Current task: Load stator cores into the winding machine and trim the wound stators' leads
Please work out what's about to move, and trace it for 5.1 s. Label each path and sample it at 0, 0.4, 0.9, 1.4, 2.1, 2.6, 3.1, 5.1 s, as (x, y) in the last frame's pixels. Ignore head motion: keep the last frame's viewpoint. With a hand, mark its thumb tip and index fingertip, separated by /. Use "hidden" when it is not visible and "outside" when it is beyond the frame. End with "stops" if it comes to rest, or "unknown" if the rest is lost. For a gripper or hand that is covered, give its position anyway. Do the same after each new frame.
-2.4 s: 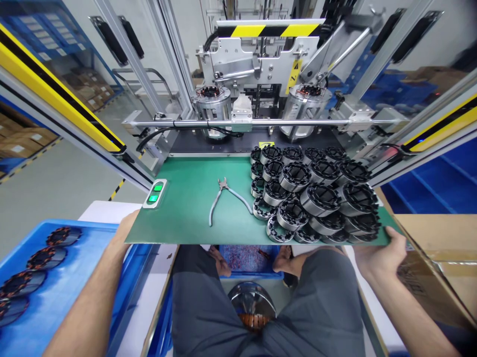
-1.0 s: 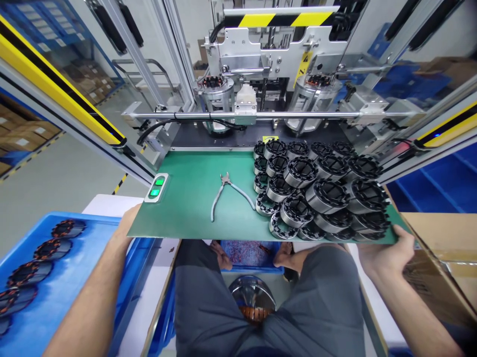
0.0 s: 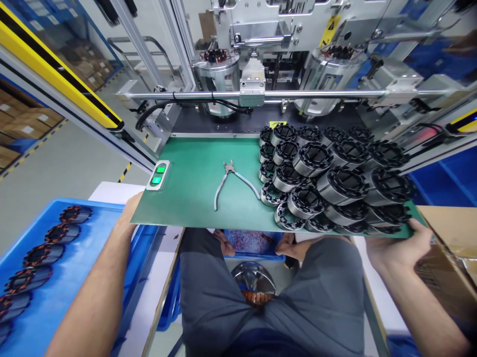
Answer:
right hand: (410, 218)/(396, 203) (411, 218)/(396, 203) (407, 218)/(398, 207) (403, 216)/(394, 209) (401, 216)/(392, 208) stops

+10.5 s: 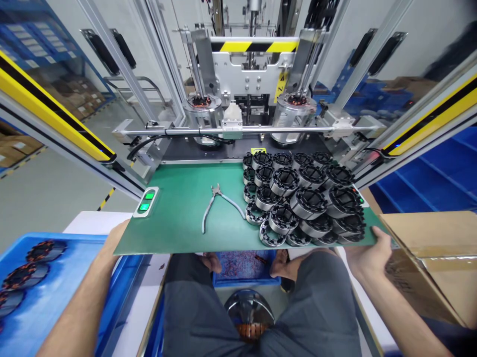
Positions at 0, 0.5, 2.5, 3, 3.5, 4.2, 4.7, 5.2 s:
right hand: (371, 228)/(369, 222) (371, 228)/(365, 214) (371, 228)/(367, 224) (372, 228)/(369, 223) (371, 228)/(366, 216) (372, 228)/(361, 213) stops

